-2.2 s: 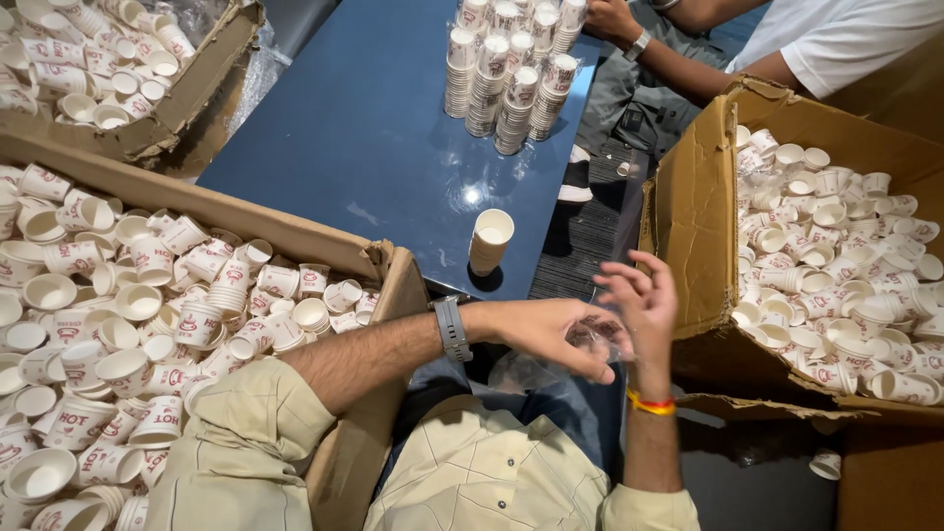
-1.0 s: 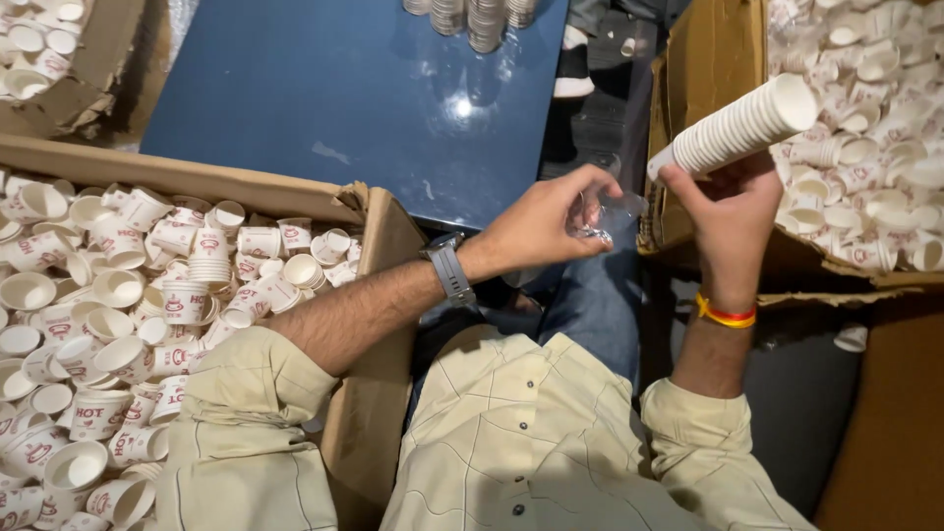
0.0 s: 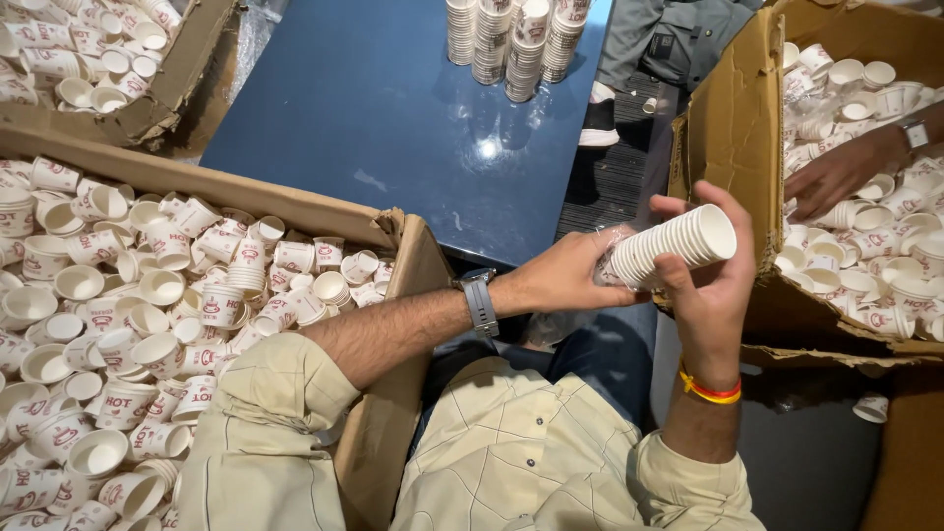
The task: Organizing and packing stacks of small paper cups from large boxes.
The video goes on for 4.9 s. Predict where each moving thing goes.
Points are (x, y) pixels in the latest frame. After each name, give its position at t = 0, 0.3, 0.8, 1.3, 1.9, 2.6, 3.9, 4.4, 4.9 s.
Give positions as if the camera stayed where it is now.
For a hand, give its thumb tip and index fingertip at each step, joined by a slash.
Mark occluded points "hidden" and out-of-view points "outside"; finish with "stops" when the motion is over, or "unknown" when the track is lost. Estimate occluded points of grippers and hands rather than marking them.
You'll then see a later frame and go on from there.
tall stack of paper cups: (664, 248) (654, 253) (628, 250) (620, 264) (606, 270) (589, 293) (575, 305) (561, 304) (558, 294)
clear plastic sleeve: (602, 263) (606, 264) (602, 259) (611, 264) (609, 267) (604, 283) (575, 305) (558, 307) (554, 299)
left hand: (639, 300)/(643, 247) (639, 300)/(646, 246) (635, 290)/(643, 228) (630, 295)/(639, 247) (633, 296)/(636, 251) (631, 280)/(643, 264) (617, 251)/(635, 252) (597, 211)/(611, 239) (585, 191)/(606, 233)
right hand: (655, 256)/(700, 192) (654, 255)/(688, 207) (623, 275)/(647, 214) (601, 286)/(612, 264) (633, 290)/(639, 270) (647, 269)/(653, 252) (629, 267)/(645, 260) (571, 304)/(597, 254) (588, 323)/(580, 275)

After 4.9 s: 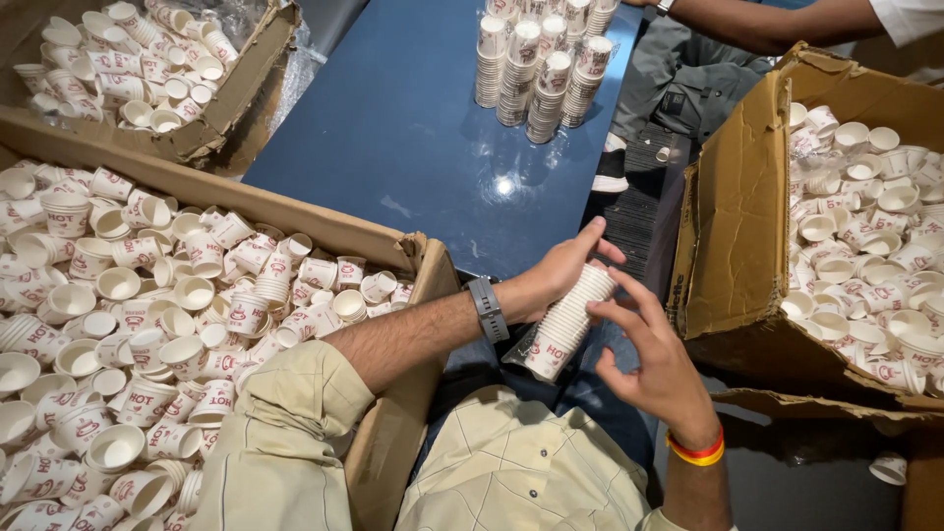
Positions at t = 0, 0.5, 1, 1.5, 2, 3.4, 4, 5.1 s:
tall stack of paper cups: (571, 320) (600, 246) (570, 136) (579, 116) stops
clear plastic sleeve: (566, 324) (600, 246) (570, 136) (579, 116) (581, 111) hidden hidden hidden
short stack of paper cups: hidden hidden hidden hidden hidden hidden (376, 282) (524, 249)
white printed paper cup: hidden hidden hidden hidden hidden hidden (388, 256) (482, 244)
left hand: (602, 225)/(620, 266) (577, 195)/(574, 202) (645, 271)/(634, 271) (643, 284)/(628, 284) (646, 289)/(633, 286) (216, 293)/(216, 261) (382, 302)/(388, 258) (494, 255)/(478, 231)
right hand: (598, 349)/(593, 301) (585, 255)/(600, 223) (547, 162)/(581, 164) (560, 151)/(581, 150) (542, 198)/(547, 195) (534, 229)/(536, 221) (515, 239)/(520, 224) (524, 268)/(531, 246)

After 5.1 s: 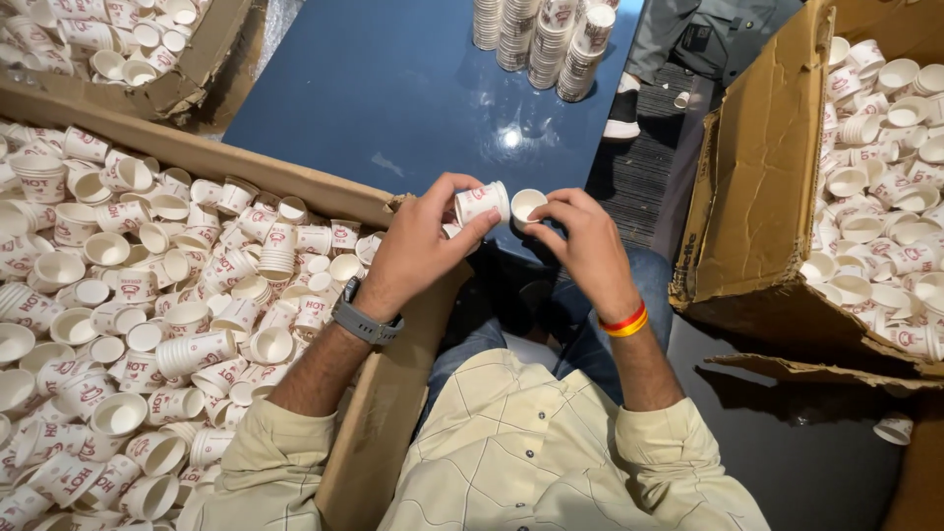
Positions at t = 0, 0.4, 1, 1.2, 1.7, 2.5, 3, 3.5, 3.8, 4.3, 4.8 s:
white printed paper cup: (482, 204) (495, 213) (530, 203) hidden hidden hidden hidden hidden hidden hidden hidden
white printed paper cup: (457, 232) (463, 233) (466, 220) (486, 219) (546, 190) hidden hidden hidden hidden hidden hidden
white printed paper cup: hidden hidden hidden hidden hidden hidden hidden (136, 193) (423, 237) (525, 265) (555, 179)
white printed paper cup: hidden hidden hidden hidden hidden hidden hidden hidden (379, 199) (480, 234) (486, 239)
left hand: (494, 216)/(478, 190) (500, 229)/(492, 195) (478, 236)/(456, 189) (495, 236)/(462, 182) (502, 235)/(482, 182) (188, 235)/(112, 222) (159, 225)/(150, 222) (116, 202)/(103, 196) (382, 234)/(383, 216) (480, 254)/(485, 241) (486, 257)/(474, 216)
right hand: (528, 230)/(536, 206) (509, 233)/(506, 213) (544, 228)/(539, 203) (509, 254)/(520, 196) (531, 210)/(548, 197) (508, 226)/(547, 177) (506, 230)/(547, 184) (510, 228)/(551, 181) (504, 263)/(588, 197) (511, 264)/(524, 239) (533, 198)/(547, 190)

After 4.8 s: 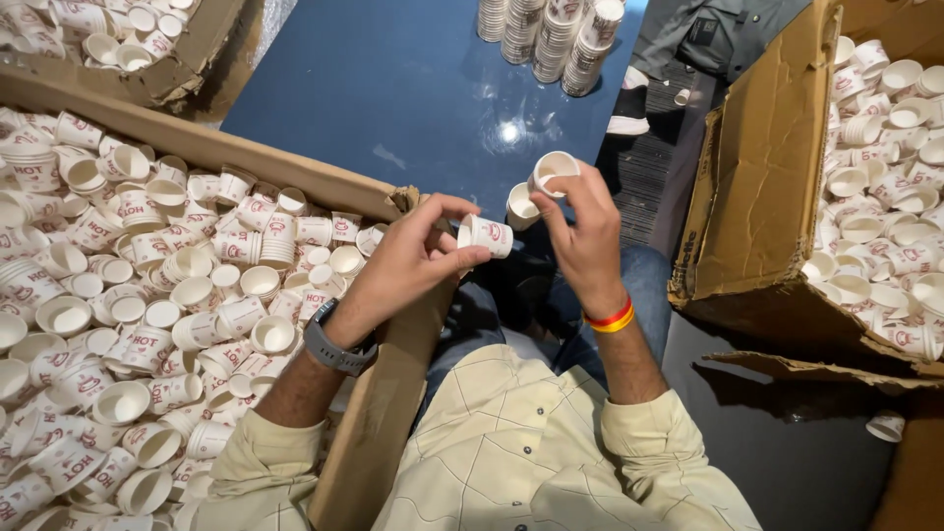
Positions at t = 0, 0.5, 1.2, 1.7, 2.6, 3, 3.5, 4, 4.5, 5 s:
white printed paper cup: (485, 236) (523, 206) hidden hidden hidden hidden hidden hidden hidden hidden
white printed paper cup: hidden hidden hidden (150, 227) (525, 260) (500, 297) (605, 189) (535, 183) hidden hidden
white printed paper cup: hidden hidden hidden hidden (488, 266) (487, 294) (487, 261) (501, 164) (530, 179) hidden
left hand: (485, 255)/(473, 213) (537, 218)/(539, 173) (207, 238)/(158, 212) (171, 245)/(119, 217) (500, 297)/(499, 254) (501, 314)/(498, 283) (498, 283)/(492, 249) (532, 195)/(540, 135) (553, 207)/(557, 151) (267, 209)/(229, 186)
right hand: (532, 194)/(547, 187) (503, 231)/(544, 173) (499, 221)/(538, 197) (501, 222)/(537, 198) (509, 315)/(531, 264) (499, 319)/(506, 269) (589, 204)/(592, 198) (518, 209)/(542, 174) (516, 212)/(530, 178) (504, 214)/(532, 175)

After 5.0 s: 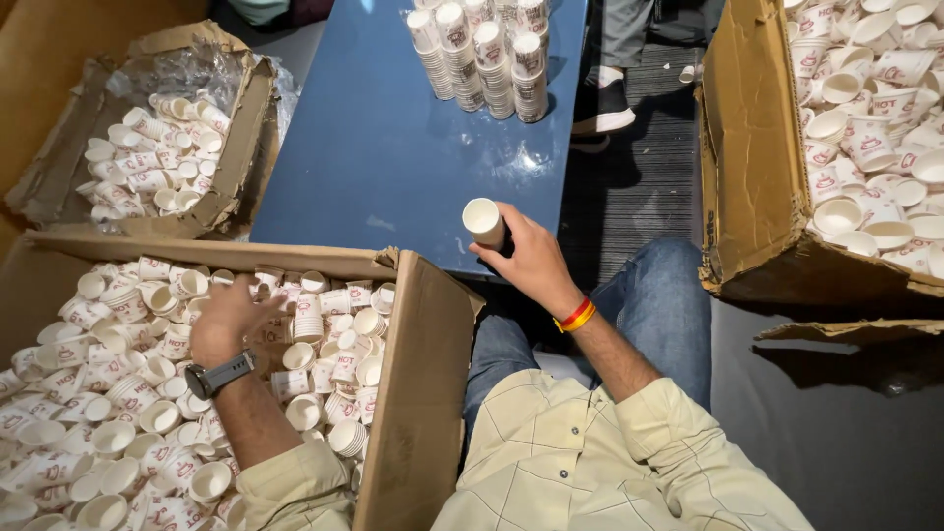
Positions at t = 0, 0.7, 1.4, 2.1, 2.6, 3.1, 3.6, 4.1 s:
white printed paper cup: hidden (256, 291) (499, 208) (481, 222) hidden hidden hidden hidden
left hand: (285, 291)/(254, 279) (276, 300)/(252, 272) (514, 226)/(494, 208) (492, 245)/(479, 192) (285, 301)/(245, 295) (287, 297)/(265, 295) (249, 321)/(207, 313) (242, 317)/(213, 291)
right hand: (471, 249)/(489, 207) (474, 253)/(491, 211) (491, 250)/(500, 235) (485, 254)/(493, 216) (468, 250)/(487, 210) (468, 248)/(488, 216) (467, 249)/(486, 217) (471, 251)/(498, 199)

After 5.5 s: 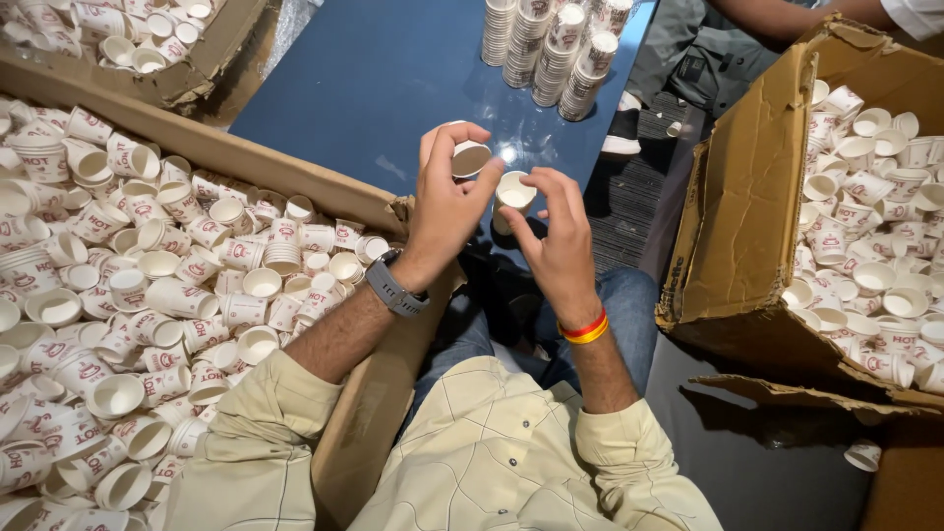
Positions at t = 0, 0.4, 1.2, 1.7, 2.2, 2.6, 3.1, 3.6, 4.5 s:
white printed paper cup: (468, 158) (492, 170) (515, 192) hidden hidden hidden hidden hidden hidden
white printed paper cup: hidden hidden hidden hidden hidden (182, 148) (466, 221) (562, 201) (505, 185)
pair of white printed paper cups: hidden hidden hidden hidden hidden (157, 211) (422, 257) (430, 246) (435, 238)
left hand: (492, 156)/(487, 136) (489, 159)/(508, 146) (499, 174)/(486, 144) (234, 233)/(193, 210) (177, 198)/(156, 200) (134, 146)/(185, 159) (438, 193)/(456, 231) (437, 190)/(474, 216) (427, 181)/(452, 218)
right hand: (505, 210)/(526, 180) (482, 224)/(540, 159) (481, 224)/(508, 191) (483, 221)/(512, 188) (484, 220)/(513, 192) (532, 221)/(576, 182) (472, 262)/(477, 223) (528, 218)/(563, 184) (495, 216)/(522, 187)

